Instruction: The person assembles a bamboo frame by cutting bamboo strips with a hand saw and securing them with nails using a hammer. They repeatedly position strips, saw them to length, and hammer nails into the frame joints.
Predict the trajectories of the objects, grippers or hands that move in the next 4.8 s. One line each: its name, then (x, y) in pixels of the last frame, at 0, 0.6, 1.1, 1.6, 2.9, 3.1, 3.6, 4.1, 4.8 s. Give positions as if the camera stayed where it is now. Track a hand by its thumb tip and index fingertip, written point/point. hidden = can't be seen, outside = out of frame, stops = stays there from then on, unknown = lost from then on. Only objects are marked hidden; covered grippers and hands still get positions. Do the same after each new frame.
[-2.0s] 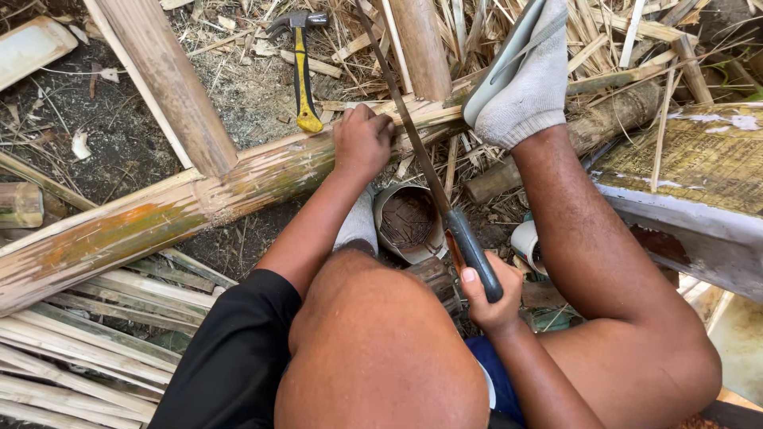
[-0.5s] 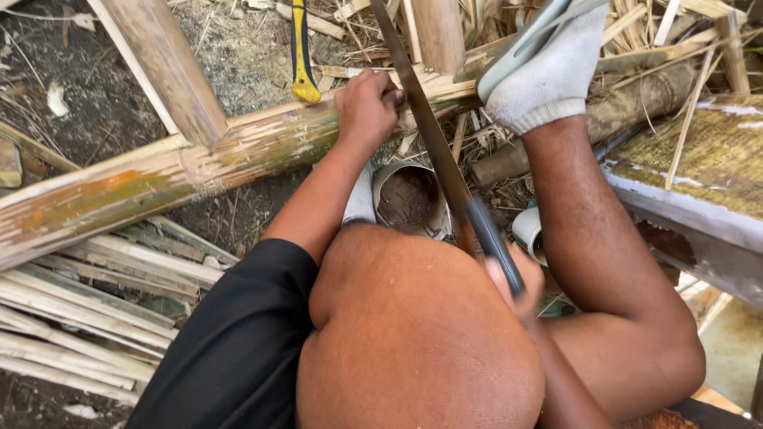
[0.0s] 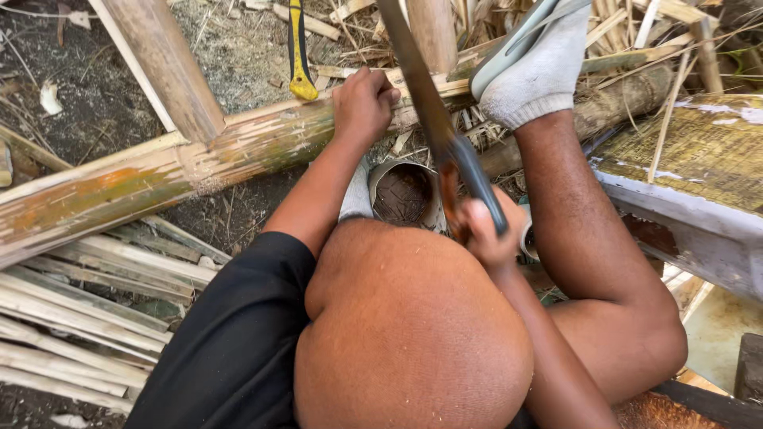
hand saw with orange and black handle: (432, 107) (448, 179) (447, 162) (445, 154) (461, 193) (428, 102) (441, 133) (453, 155) (510, 128)
thin bamboo strip with green end: (453, 87) (465, 104) (457, 84) (436, 88) (445, 84) (442, 81) (440, 80) (444, 82) (394, 108)
left hand: (396, 91)/(386, 95) (358, 128)/(348, 114) (337, 128)/(327, 110) (334, 127)/(325, 112) (403, 94)/(385, 101) (402, 88)/(385, 92) (401, 89)/(383, 93) (399, 92)/(383, 99) (368, 131)/(358, 115)
right hand: outside (485, 307)/(476, 309) (480, 279)/(481, 282) (481, 270)/(481, 271) (528, 324)/(513, 313) (477, 205)/(471, 217) (487, 233)/(489, 241) (503, 259)/(498, 258) (537, 250)/(525, 246)

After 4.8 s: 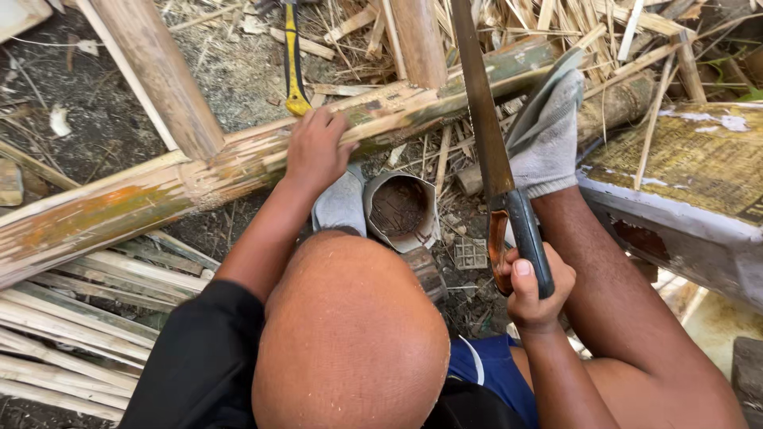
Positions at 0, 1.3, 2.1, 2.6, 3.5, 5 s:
hand saw with orange and black handle: (491, 143) (412, 151) (419, 166) (409, 161) (427, 208) (404, 61)
thin bamboo strip with green end: (381, 124) (352, 120) (328, 135) (319, 148) (312, 145) (22, 176)
left hand: (358, 148)/(347, 133) (383, 135)/(373, 121) (385, 134)/(373, 120) (379, 138)/(370, 122) (381, 138)/(368, 121) (160, 137)/(121, 113)
right hand: (520, 263)/(511, 258) (461, 266)/(459, 268) (473, 276)/(471, 281) (461, 264)/(459, 269) (498, 346)/(489, 339) (387, 191)/(394, 182)

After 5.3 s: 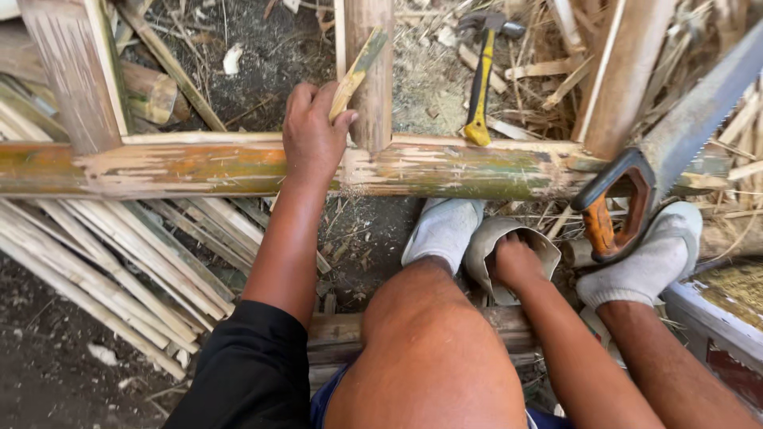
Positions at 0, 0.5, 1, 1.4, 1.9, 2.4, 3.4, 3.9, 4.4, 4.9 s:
yellow and black claw hammer: (483, 74) (483, 74) (483, 74) (471, 68) (438, 86) (411, 106) (507, 126) (618, 136) (561, 130) (386, 189)
thin bamboo strip with green end: (324, 125) (337, 119) (337, 119) (300, 116) (312, 122) (308, 132) (319, 140) (323, 122) (323, 122) (341, 131)
small metal nail: hidden hidden (456, 164) (343, 53) hidden hidden hidden hidden hidden hidden
small metal nail: hidden hidden hidden hidden hidden hidden hidden hidden (526, 207) (455, 198)
left hand: (353, 117)/(334, 83) (388, 122)/(386, 101) (446, 167)/(451, 156) (339, 54)/(341, 42) (352, 57)/(355, 47) (355, 65)/(356, 53) (356, 81)/(365, 52) (509, 244)/(511, 241) (508, 207)/(521, 202) (304, 203)/(299, 200)
right hand: (495, 264)/(502, 249) (491, 234)/(492, 229) (467, 165)/(466, 161) (456, 92)/(470, 88) (445, 134)/(437, 141) (409, 151)/(415, 159) (512, 171)/(503, 187) (627, 186)/(611, 204) (565, 181)/(549, 196) (411, 223)/(421, 235)

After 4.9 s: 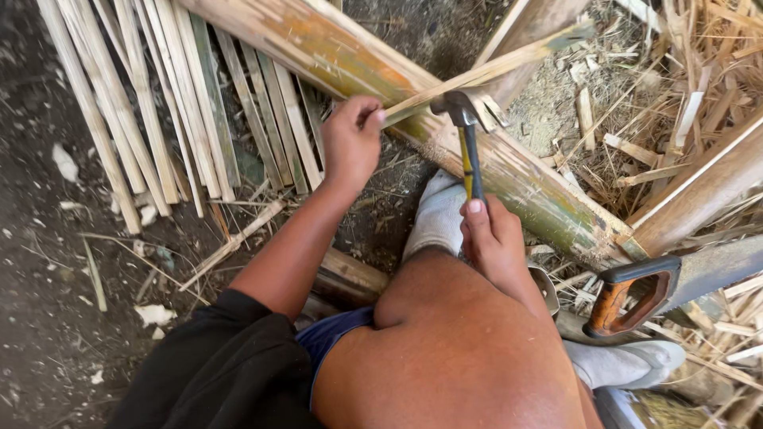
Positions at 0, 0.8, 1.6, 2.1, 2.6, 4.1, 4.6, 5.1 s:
yellow and black claw hammer: (470, 158) (466, 153) (467, 154) (492, 195) (451, 170) (609, 234) (520, 151) (496, 145)
thin bamboo strip with green end: (471, 79) (481, 81) (482, 80) (479, 83) (488, 81) (481, 90) (489, 84) (481, 80)
small metal nail: (501, 214) (418, 106) (422, 108) (419, 112) hidden hidden hidden hidden
left hand: (380, 116)/(376, 110) (412, 107)/(413, 98) (417, 117)/(418, 107) (416, 114)/(418, 108) (408, 114)/(414, 107) (509, 159)/(522, 154) (485, 70)/(493, 64) (481, 64)/(482, 56)
right hand: (474, 203)/(465, 220) (466, 192)/(460, 211) (468, 198)/(462, 216) (484, 233)/(467, 237) (469, 206)/(464, 208) (604, 267)/(573, 269) (521, 186)/(501, 205) (499, 173)/(487, 192)

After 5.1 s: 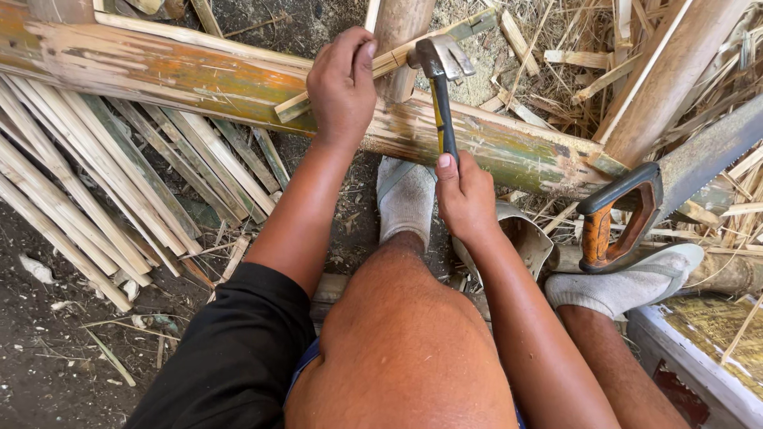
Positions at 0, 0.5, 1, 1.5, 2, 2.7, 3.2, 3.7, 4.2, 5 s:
yellow and black claw hammer: (442, 113) (447, 115) (447, 116) (453, 119) (483, 139) (557, 86) stops
thin bamboo strip with green end: (387, 63) (389, 65) (385, 65) (384, 60) (390, 70) outside outside outside outside outside
left hand: (379, 48)/(377, 38) (394, 56)/(393, 47) (399, 67)/(398, 54) (401, 64)/(399, 55) (389, 81)/(388, 53) outside outside outside outside outside
right hand: (443, 153)/(444, 172) (443, 155)/(442, 176) (442, 154)/(441, 176) (444, 180)/(438, 187) (475, 183)/(470, 201) (463, 28)/(475, 13) (455, 39)/(451, 49) (456, 47)/(453, 38) (447, 81)/(453, 63) (443, 85)/(450, 72)

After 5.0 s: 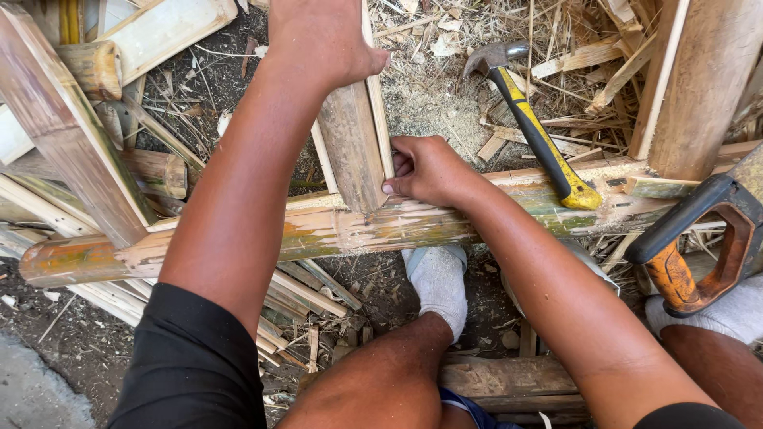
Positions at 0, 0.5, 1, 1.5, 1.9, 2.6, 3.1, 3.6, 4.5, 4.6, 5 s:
yellow and black claw hammer: (531, 124) (531, 124) (536, 114) (478, 33) (430, 44) (538, 5) (434, 18) (496, 15) (602, 76) (532, 49) (582, 83)
thin bamboo strip with green end: (373, 81) (373, 84) (373, 74) (366, 63) (367, 62) (366, 67) (363, 69) (367, 65) (371, 69) stops
left hand: (383, 61)/(352, 6) (379, 22)/outside (371, 20)/outside (365, 25)/outside (365, 26)/outside (364, 27)/outside (362, 28)/outside (363, 23)/outside stops
right hand: (387, 191)/(394, 170) (387, 191)/(389, 164) (490, 151)/(544, 92) (485, 57)/(471, 50) (440, 45)/(418, 45) (529, 19)/(513, 4) (426, 42)/(420, 52) (483, 37)/(465, 41) (535, 88)/(522, 80) (472, 80)/(471, 75) (489, 104)/(521, 77)

